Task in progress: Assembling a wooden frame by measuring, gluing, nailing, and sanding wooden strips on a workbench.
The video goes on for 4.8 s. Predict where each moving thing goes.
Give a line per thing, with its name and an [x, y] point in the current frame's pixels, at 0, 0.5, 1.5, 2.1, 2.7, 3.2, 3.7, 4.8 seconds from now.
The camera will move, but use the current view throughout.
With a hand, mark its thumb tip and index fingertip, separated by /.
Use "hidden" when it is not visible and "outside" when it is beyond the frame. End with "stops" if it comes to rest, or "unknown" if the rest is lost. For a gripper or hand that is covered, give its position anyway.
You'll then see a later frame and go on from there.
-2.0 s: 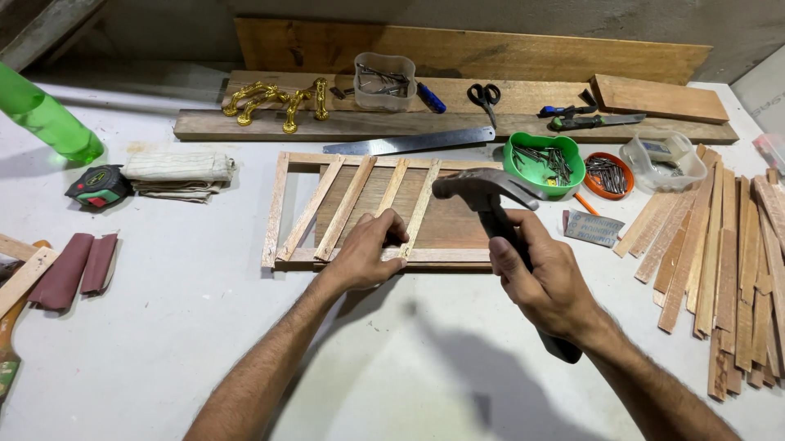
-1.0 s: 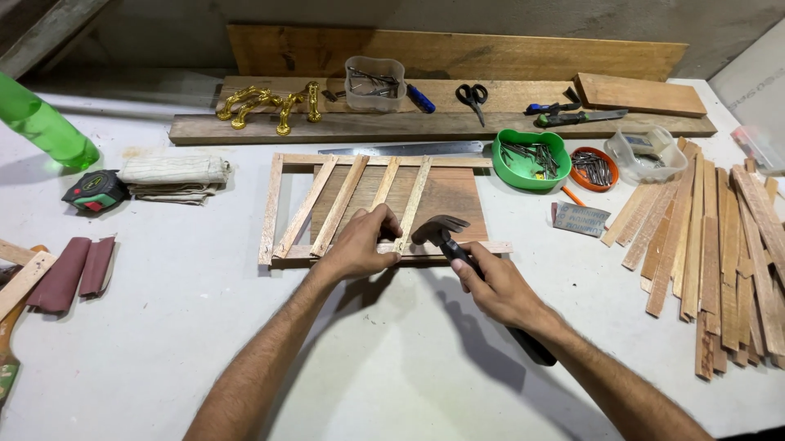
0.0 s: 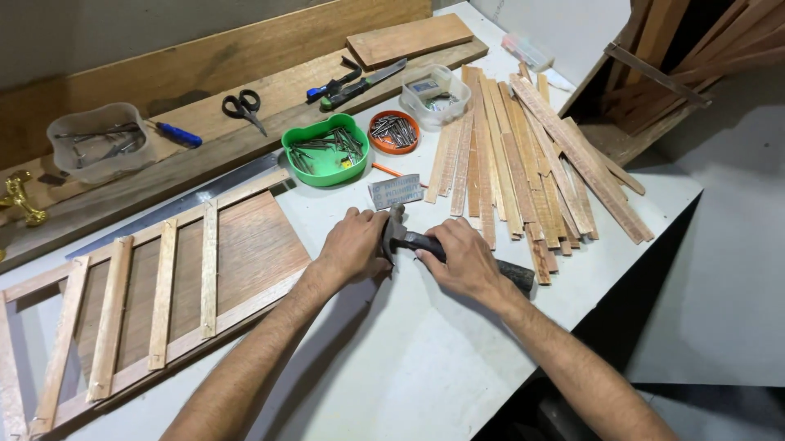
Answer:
wooden frame with diagonal slats: [153, 300] [153, 300] [151, 300] [162, 301] [173, 291] [187, 283] stops
left hand: [385, 268]/[384, 214] [322, 259]/[308, 214] [208, 336]/[197, 325] [218, 336]/[209, 328] [193, 314]/[182, 302] [224, 279]/[230, 263] [259, 207]/[259, 188] [401, 171]/[395, 156]
right hand: [420, 255]/[430, 240] [344, 245]/[349, 232] [259, 298]/[268, 288] [273, 302]/[276, 289] [284, 258]/[289, 231] [290, 259]/[294, 233] [316, 247]/[316, 214] [473, 154]/[474, 145]

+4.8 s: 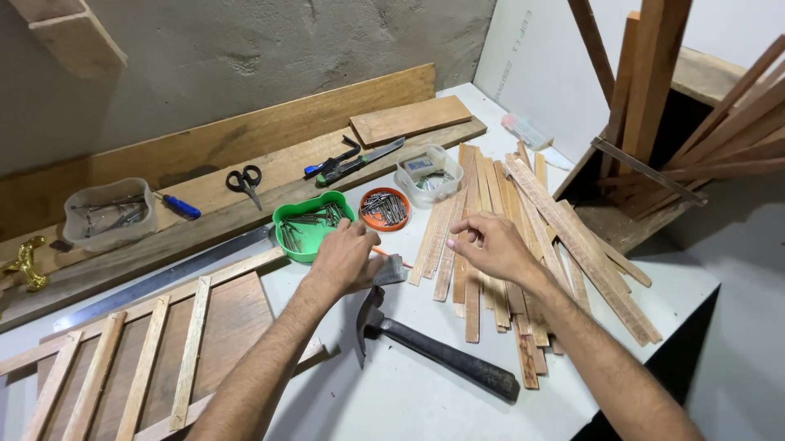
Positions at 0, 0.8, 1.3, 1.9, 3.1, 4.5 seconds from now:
small folded sandpaper with printed grey back: [385, 269] [347, 250] [250, 265] [121, 341] [195, 379] [200, 375]
left hand: [377, 257]/[373, 240] [328, 259]/[314, 240] [212, 277]/[202, 260] [29, 382]/[2, 346] [161, 406]/[168, 401] [164, 401]/[177, 386]
right hand: [452, 244]/[455, 234] [379, 251]/[379, 248] [290, 299]/[292, 286] [157, 332]/[154, 306] [234, 388]/[191, 383] [225, 389]/[192, 380]

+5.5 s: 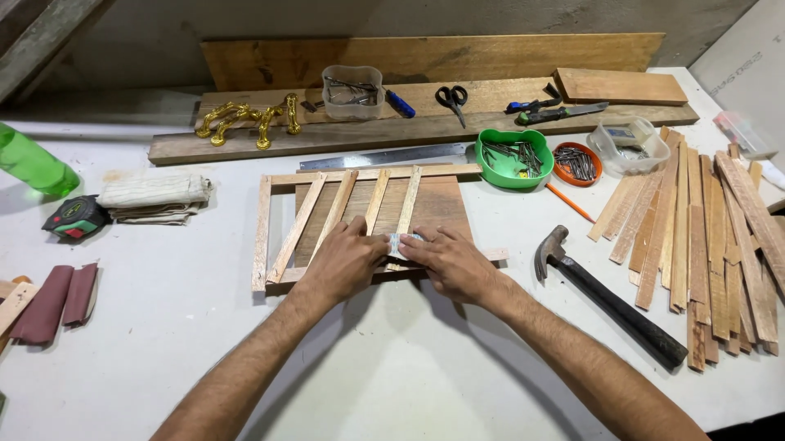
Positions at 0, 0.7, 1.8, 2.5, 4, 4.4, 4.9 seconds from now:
small folded sandpaper with printed grey back: [399, 246] [411, 187] [408, 203] [470, 192] [552, 208] stops
left hand: [382, 262]/[381, 252] [393, 194]/[394, 195] [391, 210]/[388, 210] [455, 187]/[445, 185] [410, 178]/[394, 177] [330, 208]/[310, 201] [342, 223]/[317, 222]
right hand: [427, 266]/[400, 245] [441, 202]/[414, 186] [433, 223]/[412, 203] [488, 187]/[481, 177] [471, 199]/[477, 198] [398, 220]/[414, 227] [390, 219]/[403, 225]

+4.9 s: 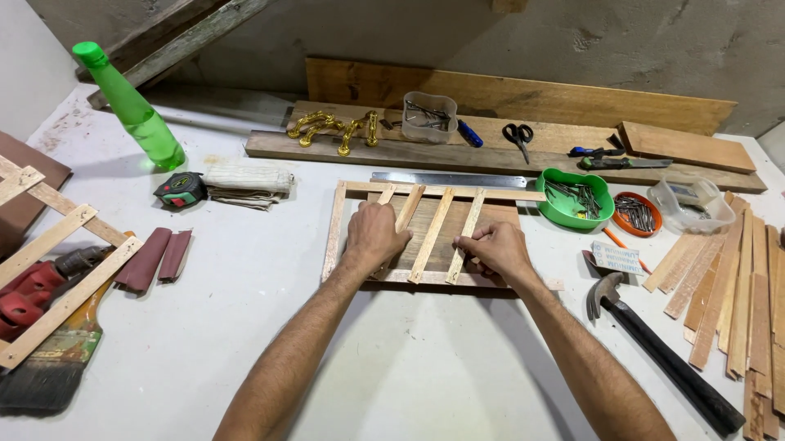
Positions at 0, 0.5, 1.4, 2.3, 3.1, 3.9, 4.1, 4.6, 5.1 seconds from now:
wooden frame with diagonal slats: [430, 235] [424, 211] [342, 212] [84, 237] [55, 301] [159, 256] stops
rectangular dark wooden board: [444, 239] [444, 239] [444, 239] [444, 239] [444, 239] [444, 239] [444, 239] [455, 249] [363, 265]
left hand: [410, 238]/[387, 233] [395, 214]/[378, 211] [277, 230]/[250, 228] outside [15, 268]/outside [420, 182]/[401, 179] [432, 208]/[413, 187] [411, 238]/[362, 221] [313, 261]/[261, 250]
right hand: [459, 241]/[470, 250] [455, 224]/[470, 225] [346, 238]/[358, 227] [36, 244]/[48, 237] [125, 231]/[132, 213] [496, 201]/[501, 180] [536, 236]/[550, 215] [510, 262]/[531, 240] [424, 272]/[447, 248]

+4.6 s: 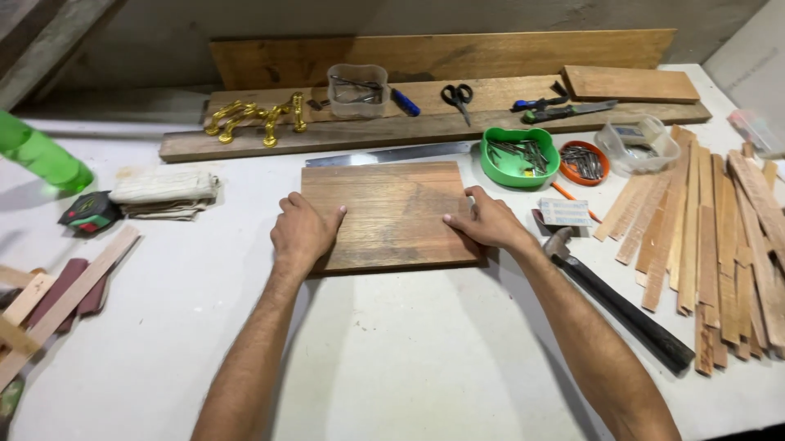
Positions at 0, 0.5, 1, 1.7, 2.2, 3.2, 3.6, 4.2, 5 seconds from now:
rectangular dark wooden board: [390, 216] [276, 261] [198, 315] [205, 301] stops
steel ruler: [389, 154] [389, 154] [389, 154] [389, 154] [386, 159] [390, 166] [387, 127] [260, 158] [218, 290]
left hand: [343, 212]/[291, 203] [240, 253]/[184, 250] [157, 310]/[85, 314] [360, 177]/[345, 159] [360, 167]/[347, 156] [362, 177]/[347, 164] [344, 135]/[337, 132] [228, 181]/[213, 159] [196, 315]/[171, 275]
right hand: [446, 220]/[467, 194] [356, 245]/[381, 217] [283, 291]/[307, 261] [426, 186]/[434, 177] [439, 154]/[437, 139] [436, 157]/[433, 139] [447, 113]/[446, 107] [346, 159]/[336, 136] [279, 267]/[270, 241]

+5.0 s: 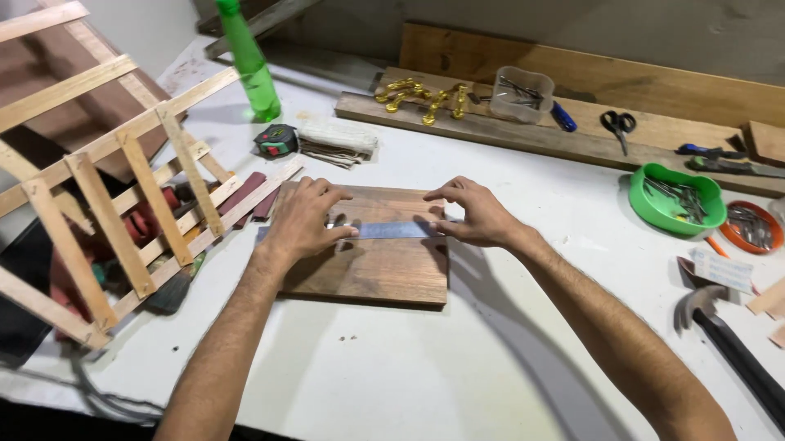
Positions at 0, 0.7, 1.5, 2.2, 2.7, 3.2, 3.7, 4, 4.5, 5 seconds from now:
steel ruler: [358, 232] [336, 224] stops
long thin wooden strip: hidden hidden outside outside outside outside [662, 147] [599, 129] [562, 156] [539, 236]
left hand: [355, 241]/[346, 201] [624, 233]/[633, 205] outside outside outside outside [709, 126]/[698, 55] [663, 72]/[640, 14] [589, 141]/[569, 129] [544, 229]/[529, 206]
right hand: [433, 225]/[429, 201] [716, 280]/[734, 245] outside outside outside outside [597, 270]/[593, 246] [554, 250]/[554, 230] [564, 193]/[556, 187] [545, 257]/[545, 253]

